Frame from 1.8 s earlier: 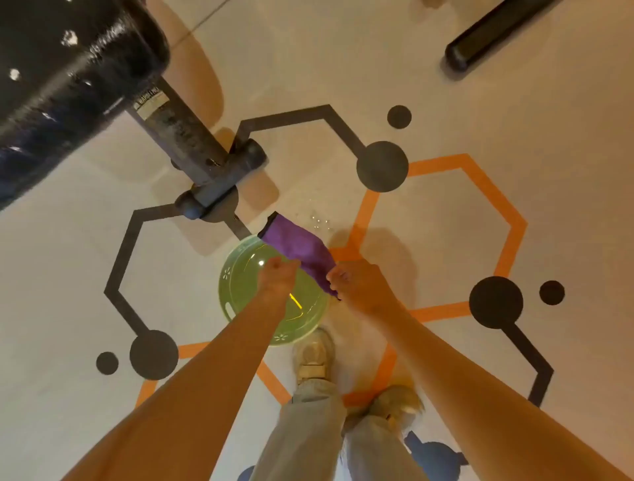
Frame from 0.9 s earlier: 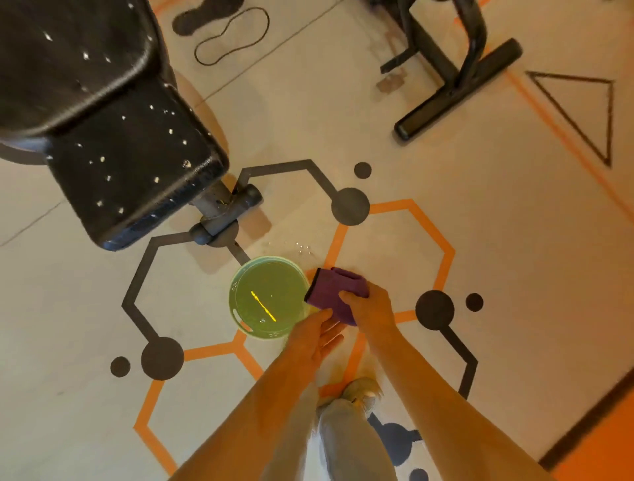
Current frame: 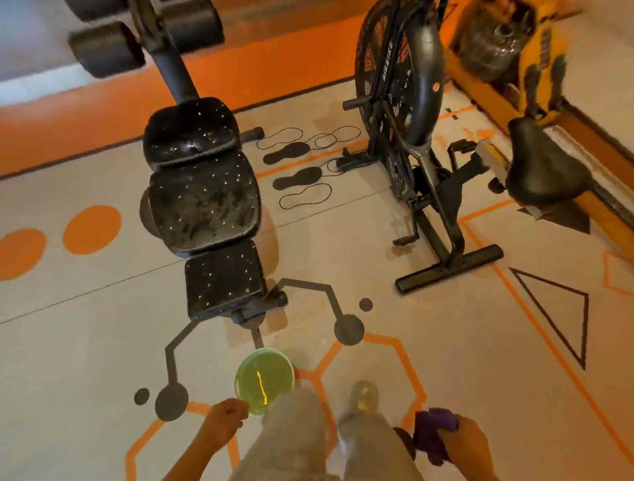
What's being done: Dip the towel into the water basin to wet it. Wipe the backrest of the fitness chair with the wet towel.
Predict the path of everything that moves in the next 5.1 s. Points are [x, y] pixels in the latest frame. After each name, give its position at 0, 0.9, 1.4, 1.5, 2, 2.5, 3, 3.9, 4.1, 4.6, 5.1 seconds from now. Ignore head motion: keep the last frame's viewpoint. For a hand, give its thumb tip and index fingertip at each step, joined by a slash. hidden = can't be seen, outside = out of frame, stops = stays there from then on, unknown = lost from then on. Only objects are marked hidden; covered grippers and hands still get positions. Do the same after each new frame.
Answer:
purple towel: [435, 433] [406, 206] [346, 118] [332, 111] [252, 90] [220, 100] [211, 99] [208, 99] [208, 102] [206, 107] [196, 100]
left hand: [252, 423]/[245, 422] [276, 190]/[280, 192] [270, 195]/[273, 190] [265, 183]/[268, 183] [217, 125]/[220, 127] [205, 111]/[200, 111] [195, 116]/[187, 110] stops
right hand: [436, 425]/[435, 424] [407, 200]/[410, 202] [349, 111]/[343, 115] [334, 105]/[329, 109] [251, 83]/[252, 84] [216, 93]/[215, 97] [207, 101]/[206, 95] [210, 103]/[206, 94] [210, 106]/[206, 98] [208, 109]/[204, 103] [195, 99]/[195, 93]

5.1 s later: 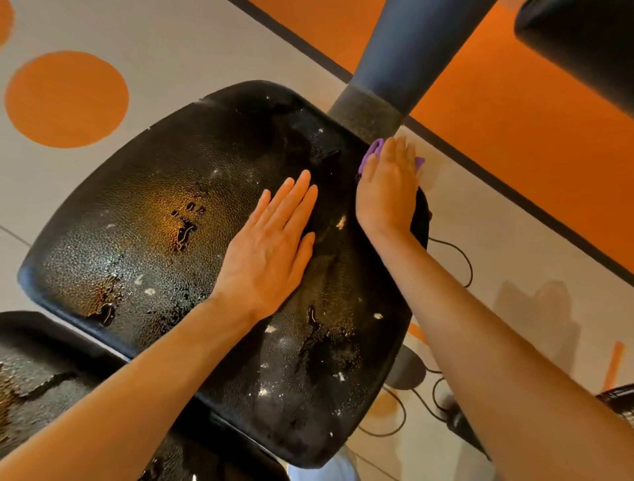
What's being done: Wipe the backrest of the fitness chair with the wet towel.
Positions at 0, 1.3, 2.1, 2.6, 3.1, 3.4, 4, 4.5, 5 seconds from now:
purple towel: [378, 156] [306, 189] [343, 156] [288, 96] [259, 76] [287, 127] [252, 113] [245, 109] [204, 94]
left hand: [313, 232]/[311, 184] [237, 216]/[221, 166] [238, 215]/[222, 166] [239, 216]/[223, 167] [239, 215]/[223, 167] [238, 215]/[224, 167] [239, 215]/[223, 168] [144, 235]/[107, 185] [137, 243]/[95, 194]
right hand: [377, 155]/[396, 136] [297, 215]/[304, 175] [342, 173]/[341, 138] [284, 103]/[286, 80] [249, 85]/[251, 56] [285, 143]/[280, 111] [249, 135]/[245, 99] [250, 124]/[238, 94] [192, 105]/[186, 101]

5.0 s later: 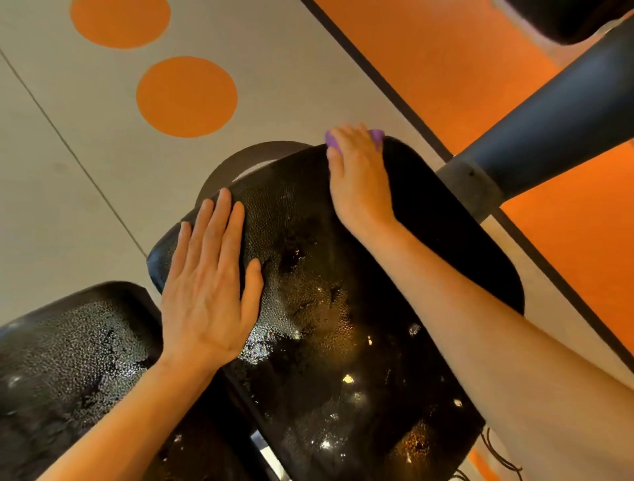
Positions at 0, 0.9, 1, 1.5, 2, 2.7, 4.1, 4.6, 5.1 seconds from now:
purple towel: [347, 140] [277, 162] [300, 175] [317, 232] [353, 285] [351, 157] [190, 202] [255, 194] [268, 232]
left hand: [255, 256]/[235, 202] [254, 257]/[233, 202] [254, 257]/[233, 201] [254, 256]/[233, 202] [253, 256]/[232, 202] [253, 257]/[233, 202] [187, 295]/[150, 242] [185, 296]/[149, 241] [185, 302]/[152, 241]
right hand: [334, 147]/[326, 140] [274, 170]/[264, 138] [307, 198]/[300, 160] [328, 266]/[311, 223] [356, 315]/[337, 271] [350, 178]/[345, 144] [193, 223]/[173, 188] [258, 217]/[252, 179] [268, 259]/[265, 215]

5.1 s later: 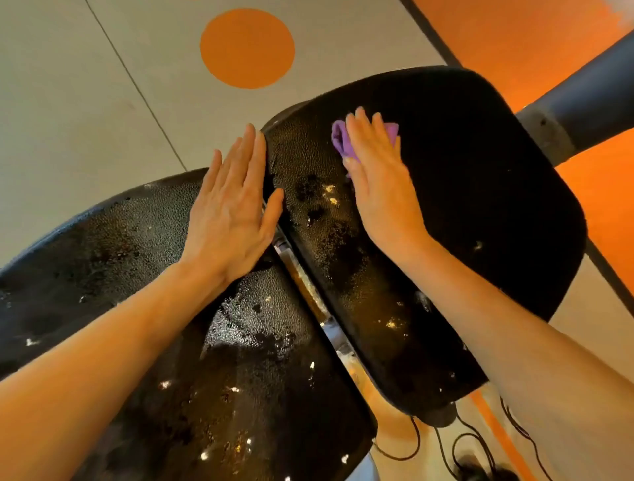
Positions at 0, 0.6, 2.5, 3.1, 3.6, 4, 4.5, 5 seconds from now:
purple towel: [355, 138] [352, 220] [327, 215] [390, 304] [426, 356] [433, 345] [423, 326] [459, 270]
left hand: [281, 187]/[258, 132] [229, 242]/[201, 183] [227, 243]/[200, 184] [291, 341]/[276, 282] [293, 350]/[277, 292] [296, 356]/[293, 302] stops
right hand: [352, 163]/[354, 122] [357, 248]/[344, 207] [329, 238]/[325, 200] [391, 336]/[371, 293] [422, 386]/[411, 342] [416, 376]/[409, 334] [420, 348]/[416, 311] [454, 289]/[456, 253]

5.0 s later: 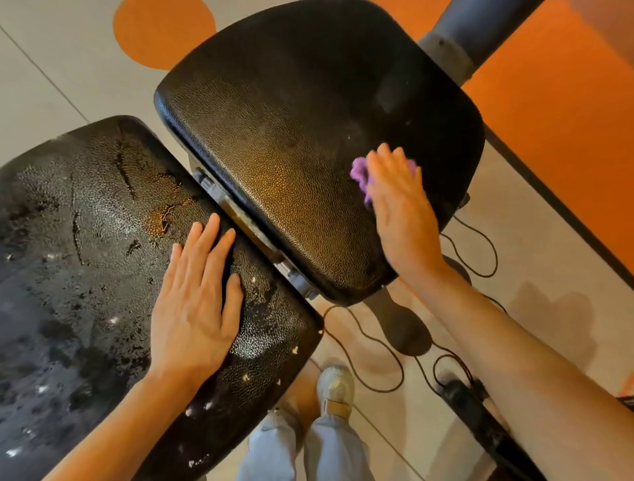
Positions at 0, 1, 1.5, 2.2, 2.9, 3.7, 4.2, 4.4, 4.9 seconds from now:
purple towel: [374, 175] [385, 239] [396, 222] [343, 199] [367, 110] [477, 185] [403, 301] [387, 296] [406, 272]
left hand: [234, 273]/[226, 230] [306, 292]/[311, 247] [307, 293]/[311, 247] [303, 295]/[311, 249] [303, 294]/[314, 247] [366, 255]/[376, 217] [342, 270]/[370, 238] [343, 272]/[371, 242] [345, 277]/[377, 251]
right hand: [374, 193]/[370, 160] [355, 253]/[372, 217] [393, 242]/[392, 212] [338, 218]/[337, 183] [359, 132]/[362, 103] [475, 195]/[485, 169] [397, 305]/[422, 282] [375, 295]/[410, 282] [390, 279]/[418, 264]

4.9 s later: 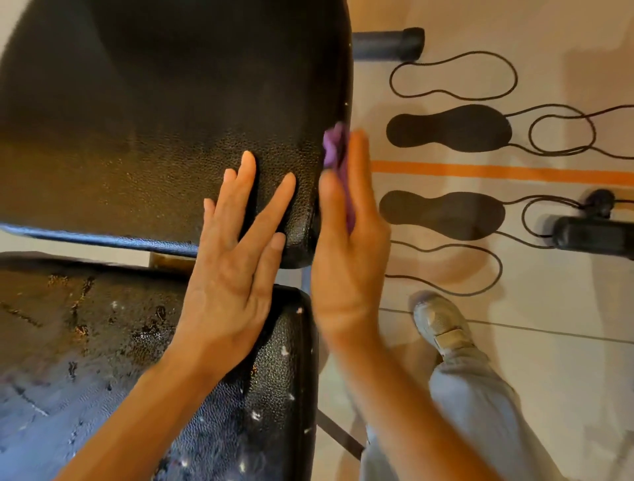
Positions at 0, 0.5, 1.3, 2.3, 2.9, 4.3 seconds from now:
purple towel: [338, 169] [332, 209] [357, 150] outside outside outside
left hand: [276, 234]/[286, 176] [279, 233]/[291, 174] [313, 87]/[296, 15] [323, 43]/outside [321, 39]/outside outside
right hand: [324, 193]/[347, 147] [320, 219]/[339, 168] [347, 156]/[356, 114] outside outside outside

